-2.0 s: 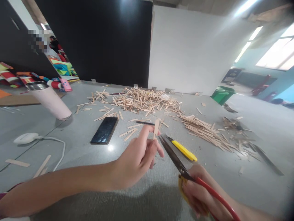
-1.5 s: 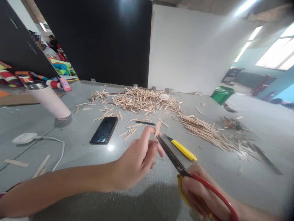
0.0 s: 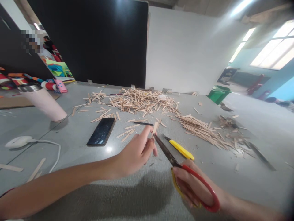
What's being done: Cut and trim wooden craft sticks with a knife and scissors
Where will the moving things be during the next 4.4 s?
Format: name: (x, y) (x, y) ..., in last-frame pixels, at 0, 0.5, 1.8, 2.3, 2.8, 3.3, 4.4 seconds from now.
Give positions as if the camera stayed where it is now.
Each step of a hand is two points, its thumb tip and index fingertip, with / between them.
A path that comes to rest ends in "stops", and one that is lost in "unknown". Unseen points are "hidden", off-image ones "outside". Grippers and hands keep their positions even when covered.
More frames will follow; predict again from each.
scissors with red and yellow handles: (178, 167) (178, 165) (178, 154) (174, 156) (174, 155) (176, 160) (176, 168)
notched wooden craft stick: (155, 130) (155, 131) (151, 125) (157, 125) (160, 129) (156, 124) (160, 134)
left hand: (155, 139)/(155, 140) (154, 140)/(153, 141) (151, 131)/(152, 134) (157, 131)/(157, 135) (159, 135)/(153, 140) (153, 129)/(151, 140) (161, 140)/(155, 151)
right hand: (170, 167)/(191, 199) (169, 163)/(188, 192) (171, 153)/(182, 174) (166, 153)/(180, 170) (166, 153)/(179, 170) (168, 160)/(177, 174) (168, 169)/(183, 178)

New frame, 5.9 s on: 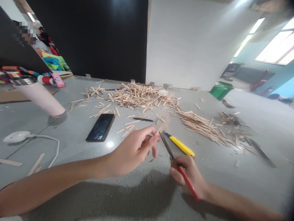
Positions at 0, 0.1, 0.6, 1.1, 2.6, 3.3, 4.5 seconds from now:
scissors with red and yellow handles: (176, 165) (176, 165) (176, 165) (176, 165) (174, 153) stops
notched wooden craft stick: (161, 129) (161, 129) (161, 130) (161, 130) (158, 123) (156, 131) (139, 135)
left hand: (162, 136)/(156, 146) (162, 136)/(158, 146) (162, 136)/(156, 147) (162, 137)/(156, 147) (157, 128)/(153, 135) (156, 130)/(154, 141) (139, 124)/(137, 123)
right hand: (167, 168)/(180, 174) (167, 167)/(181, 174) (168, 166)/(183, 175) (168, 165)/(183, 174) (167, 153)/(181, 163) (167, 151)/(180, 164) (169, 151)/(180, 161)

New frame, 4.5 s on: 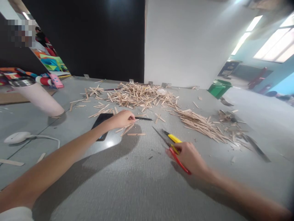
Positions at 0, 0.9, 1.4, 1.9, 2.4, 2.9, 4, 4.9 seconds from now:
scissors with red and yellow handles: (172, 149) (185, 132) (184, 127) (180, 129) (180, 140) (183, 140) (175, 167) (176, 170)
wooden craft stick: (157, 118) (157, 118) (158, 117) (160, 123) (162, 133) (172, 142) (159, 140) (169, 142)
black pen: (143, 118) (143, 118) (141, 117) (147, 113) stops
left hand: (138, 123)/(136, 123) (137, 129)/(137, 127) (158, 123)/(157, 119) (162, 122)/(163, 122) (172, 145)/(166, 148) (165, 147)/(163, 149) (165, 144)/(159, 158) (167, 149)/(164, 161)
right hand: (167, 149)/(178, 158) (188, 136)/(193, 138) (185, 131)/(189, 131) (176, 130)/(180, 134) (168, 152)/(173, 147) (171, 146)/(180, 146) (176, 183)/(170, 180) (170, 180)/(175, 184)

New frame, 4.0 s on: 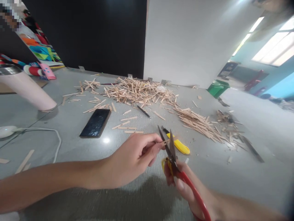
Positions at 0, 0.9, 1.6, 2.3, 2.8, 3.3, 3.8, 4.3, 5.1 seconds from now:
scissors with red and yellow handles: (175, 168) (176, 171) (175, 172) (176, 171) (177, 166) (177, 170) (177, 147) (175, 160) (176, 156)
wooden craft stick: (163, 143) (173, 146) (173, 146) (171, 145) (165, 137) (165, 144) (154, 112) (167, 151) (172, 148)
left hand: (166, 144)/(159, 159) (167, 150)/(163, 161) (167, 150)/(161, 163) (167, 148)/(160, 163) (165, 141)/(161, 152) (168, 146)/(161, 162) (152, 118)/(151, 124) (160, 153)/(154, 164) (132, 124)/(132, 118)
right hand: (176, 186)/(169, 181) (170, 182)/(174, 184) (169, 174)/(170, 184) (169, 175)/(171, 184) (174, 175)/(167, 181) (177, 183)/(164, 176) (168, 149)/(173, 163) (180, 154)/(177, 149) (176, 153)/(175, 158)

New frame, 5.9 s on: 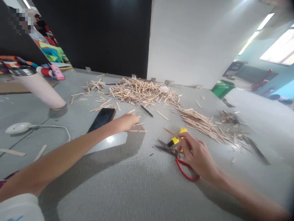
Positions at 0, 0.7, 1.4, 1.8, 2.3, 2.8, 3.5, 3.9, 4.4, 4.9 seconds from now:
wooden craft stick: (173, 134) (174, 145) (175, 146) (174, 159) (175, 162) (172, 167) (174, 154) (170, 164) (171, 154) (169, 158)
wooden craft stick: (136, 125) (170, 133) (174, 135) (181, 153) (184, 159) (183, 162) (178, 148) (180, 160) (176, 147) (180, 153)
left hand: (140, 128)/(136, 128) (162, 144)/(166, 141) (164, 151)/(171, 137) (177, 161)/(181, 162) (175, 167)/(184, 169) (177, 171)/(182, 177) (176, 155)/(177, 158) (180, 169)/(180, 176) (175, 157)/(176, 163) (179, 169)/(175, 171)
right hand: (181, 139)/(176, 140) (185, 155)/(180, 159) (185, 153)/(181, 160) (178, 160)/(180, 177) (180, 168)/(183, 182) (180, 170)/(178, 182) (179, 158)/(180, 169) (175, 166)/(183, 183) (178, 158)/(180, 174) (173, 162)/(171, 177)

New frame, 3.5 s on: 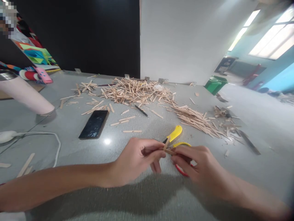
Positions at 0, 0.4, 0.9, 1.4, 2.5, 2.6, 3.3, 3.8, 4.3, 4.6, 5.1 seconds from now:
wooden craft stick: (167, 152) (164, 162) (164, 152) (162, 156) (169, 156) (171, 149) (163, 141) (162, 146) (161, 147) (161, 148) (165, 149)
wooden craft stick: (166, 146) (169, 158) (164, 146) (168, 151) (166, 155) (164, 153) (166, 141) (167, 145) (168, 147) (168, 148) (169, 152)
left hand: (168, 153)/(170, 155) (173, 166)/(173, 173) (167, 155)/(169, 161) (172, 166)/(169, 169) (171, 154)/(168, 157) (168, 147)/(165, 151) (166, 147)/(163, 162) (165, 154)/(155, 168) (165, 156)/(159, 170) stops
right hand: (172, 156)/(174, 166) (169, 164)/(177, 180) (170, 156)/(174, 171) (166, 160)/(165, 175) (168, 156)/(176, 173) (166, 157)/(170, 160) (170, 154)/(162, 148) (170, 160)/(161, 153) (171, 163)/(164, 147) (172, 164)/(166, 148) (171, 158)/(168, 150)

